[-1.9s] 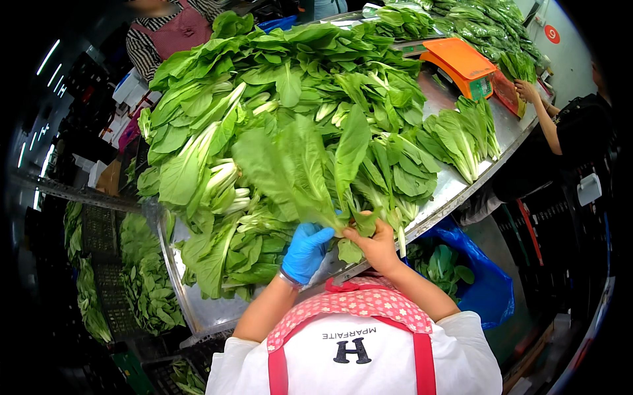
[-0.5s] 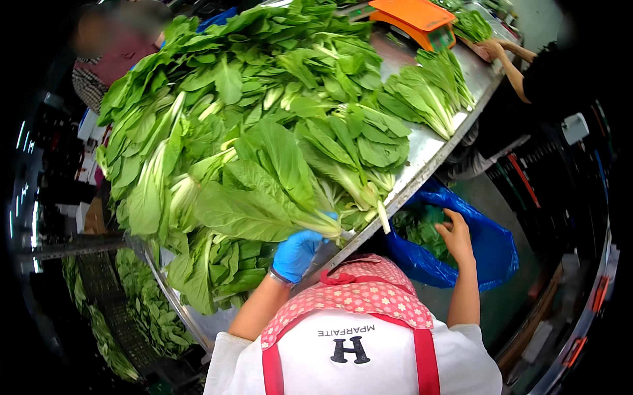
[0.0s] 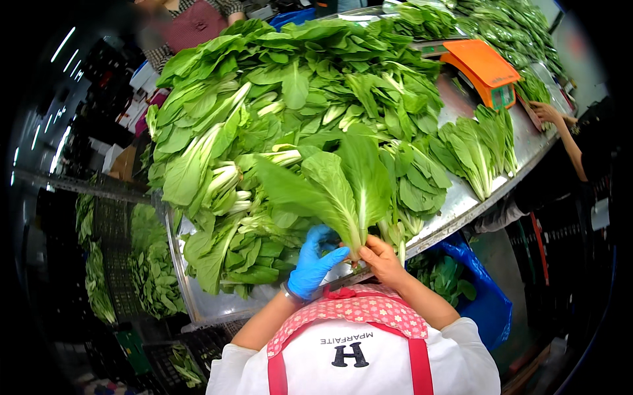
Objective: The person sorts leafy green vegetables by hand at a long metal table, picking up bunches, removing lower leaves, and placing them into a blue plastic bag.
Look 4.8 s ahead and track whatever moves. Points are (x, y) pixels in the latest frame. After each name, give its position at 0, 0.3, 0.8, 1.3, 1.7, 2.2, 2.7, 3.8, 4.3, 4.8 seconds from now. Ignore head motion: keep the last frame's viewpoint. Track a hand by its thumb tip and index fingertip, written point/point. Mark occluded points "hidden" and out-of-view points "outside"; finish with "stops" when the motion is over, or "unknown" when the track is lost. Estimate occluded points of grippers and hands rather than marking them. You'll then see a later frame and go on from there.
large bok choy bunch: (331, 193) (298, 206) (269, 230) (246, 229) (230, 249) (237, 243) (246, 257) (250, 240) (264, 243) (293, 234)
bok choy plant: hidden hidden (322, 211) (322, 211) (330, 208) (367, 211) (288, 213) (312, 218) (329, 238) (352, 225)
broad bok choy leaf: (366, 178) (340, 195) (360, 221) (458, 287) hidden hidden hidden hidden hidden hidden
small bok choy leaf: hidden hidden hidden hidden hidden hidden hidden (310, 281) (325, 275) (476, 267)
left hand: (347, 250)/(334, 222) (340, 260)/(347, 239) (319, 259)/(328, 247) (302, 238)/(305, 234) (292, 252)/(292, 249) (298, 254)/(301, 248) (327, 260)/(336, 244) (300, 254)/(321, 253) (321, 266)/(336, 255) (350, 258)/(360, 240)
right hand: (359, 249)/(348, 241) (355, 257)/(335, 257) (337, 276)/(337, 270) (439, 279)/(433, 272) (359, 238)/(364, 234) (378, 239)/(366, 230) (340, 250)/(351, 229) (329, 262)/(329, 244) (350, 267)/(345, 257) (457, 274)/(453, 270)

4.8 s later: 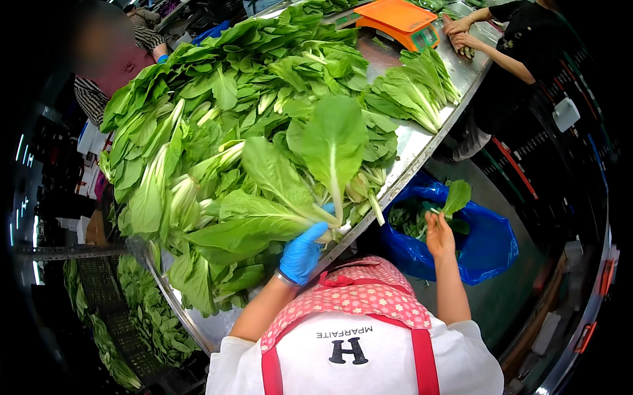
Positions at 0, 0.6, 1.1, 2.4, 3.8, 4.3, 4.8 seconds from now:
large bok choy bunch: (262, 222) (235, 222) (227, 217) (206, 228) (235, 221) (246, 180) (272, 195)
bok choy plant: (302, 173) (250, 182) (233, 182) (194, 201) hidden hidden hidden
bok choy plant: hidden (325, 155) (325, 155) (320, 133) (279, 159) (264, 156) (288, 172)
left hand: (325, 226)/(329, 206) (300, 238)/(299, 216) (290, 236)/(284, 206) (275, 229)/(266, 206) (301, 227)/(305, 209) (289, 209)/(295, 195) (319, 228)/(323, 223)
right hand: (440, 210)/(435, 209) (415, 213)/(402, 209) (348, 195)/(362, 182) (330, 195)/(323, 171) (331, 212)/(327, 208) (447, 212)/(449, 210) (415, 223)/(417, 217)

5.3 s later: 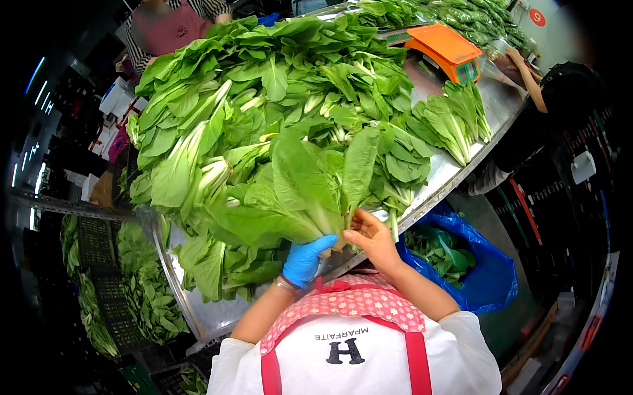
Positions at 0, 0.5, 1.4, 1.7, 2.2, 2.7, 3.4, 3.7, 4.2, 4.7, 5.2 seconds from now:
large bok choy bunch: (295, 197) (292, 202) (382, 190) (379, 176) (381, 172) (479, 148) (450, 112) (454, 98) (460, 98) stops
bok choy plant: (312, 183) (299, 187) hidden hidden hidden hidden hidden hidden hidden hidden hidden
long bok choy leaf: (359, 168) (442, 222) hidden hidden hidden hidden hidden hidden hidden hidden hidden
single bok choy leaf: hidden hidden hidden hidden hidden (295, 220) (307, 197) (318, 195) (433, 239) hidden hidden
left hand: (331, 240)/(328, 223) (338, 239)/(349, 227) (377, 252)/(357, 205) (367, 248)/(360, 217) (360, 239)/(361, 219) (370, 223)/(373, 223) (366, 219)/(369, 225) (377, 223)/(378, 224) (417, 248)/(419, 231) (346, 244)/(350, 238) (347, 248)/(350, 242)
right hand: (344, 235)/(348, 210) (392, 234)/(394, 225) (388, 217)/(383, 206) (380, 224)/(394, 199) (370, 221)/(385, 199) (450, 184)/(457, 172) (443, 151)/(468, 122) (449, 130)/(474, 104) (425, 234)/(425, 219) (405, 229)/(414, 222) (403, 171)/(412, 144)

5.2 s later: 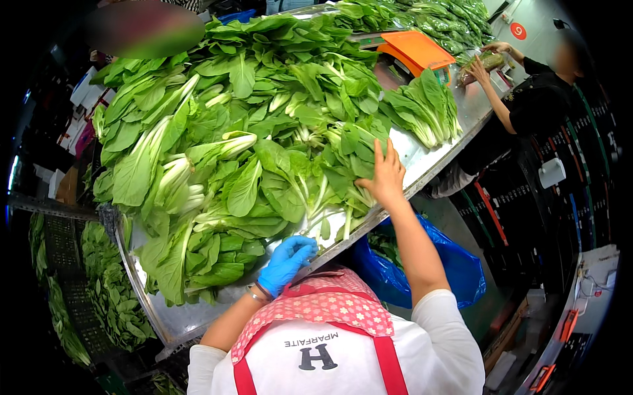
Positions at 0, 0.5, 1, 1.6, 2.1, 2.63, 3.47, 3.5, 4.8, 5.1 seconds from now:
small bok choy bunch: hidden hidden (283, 181) (293, 161) (309, 172) (256, 223) (263, 204) (261, 207) (253, 228) (234, 239)
loose bok choy greens: (356, 153) (396, 141) (360, 156) (360, 156) (360, 156) (360, 156) (360, 156) (360, 156) (360, 156) (352, 149)
left hand: (309, 249)/(313, 244) (305, 245)/(308, 239) (298, 243)/(303, 238) (314, 183)/(307, 168) (301, 217)/(297, 208) (299, 225)/(308, 214) (302, 230)/(314, 222) (303, 234)/(314, 225) (296, 237)/(301, 225) (270, 251)/(278, 240)
right hand: (367, 172)/(377, 146) (404, 120)/(396, 109) (367, 111)/(369, 103) (327, 239)/(327, 234) (315, 216)/(311, 215) (314, 229)/(312, 221) (344, 234)/(340, 233) (342, 235)/(338, 234) (361, 187)/(366, 156) (370, 146)/(356, 129)

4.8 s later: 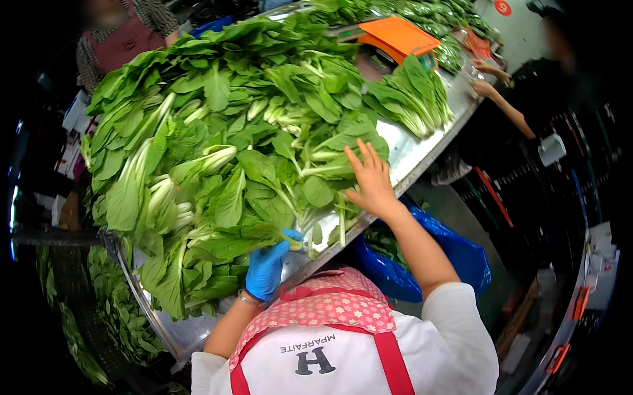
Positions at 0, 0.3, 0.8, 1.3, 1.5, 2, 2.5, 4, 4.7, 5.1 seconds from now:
small bok choy bunch: (242, 240) (225, 253) (215, 246) (226, 234) (234, 230) (262, 210) (248, 215) (211, 246) (244, 200) (224, 207)
loose bok choy greens: (341, 153) (334, 149) (326, 150) (331, 149) (345, 152) (326, 147) (332, 149) (330, 135) hidden hidden
left hand: (285, 245)/(289, 233) (260, 262)/(268, 250) (255, 255)/(258, 243) (274, 238)/(270, 234) (279, 235)/(281, 225) (316, 225)/(321, 215) (287, 216)/(299, 207) (263, 237)/(265, 238) (274, 221)/(291, 203) (255, 239)/(272, 229)
right hand: (351, 187)/(351, 154) (356, 143)/(339, 127) (368, 141)/(365, 128) (369, 186)/(365, 184) (374, 192)/(362, 188) (323, 234)/(318, 222) (358, 204)/(348, 211) (331, 168)/(333, 167) (354, 200)/(330, 194) (296, 208)/(283, 213)

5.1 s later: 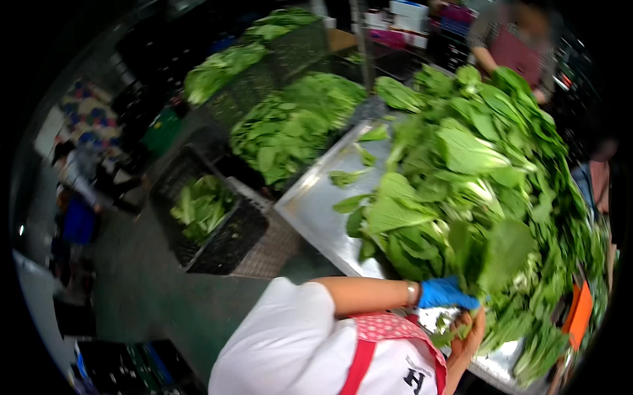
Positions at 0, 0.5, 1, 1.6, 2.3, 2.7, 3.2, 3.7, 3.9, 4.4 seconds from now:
small bok choy bunch: (480, 257) (465, 254) (488, 261) (484, 262) (479, 270) (480, 281) (482, 281) (476, 274) (476, 281) (475, 281)
loose bok choy greens: hidden (514, 330) (514, 330) (514, 330) (526, 339) (499, 294) (495, 289) (489, 283) stops
left hand: (477, 301)/(475, 305) (465, 298)/(471, 298) (483, 299)/(485, 309) (466, 316)/(477, 300) (463, 330)/(474, 318) (463, 317)/(468, 319) (460, 316)/(465, 318) (459, 313)/(464, 315) (457, 314)/(462, 317) (453, 309)/(455, 315)
right hand: (480, 311)/(474, 302) (477, 326)/(478, 316) (453, 384)/(456, 386) (476, 347)/(476, 356) (496, 361)/(498, 357) (464, 334)/(478, 330) (468, 334)/(482, 323) (473, 341)/(477, 335) (467, 331)/(474, 331) outside

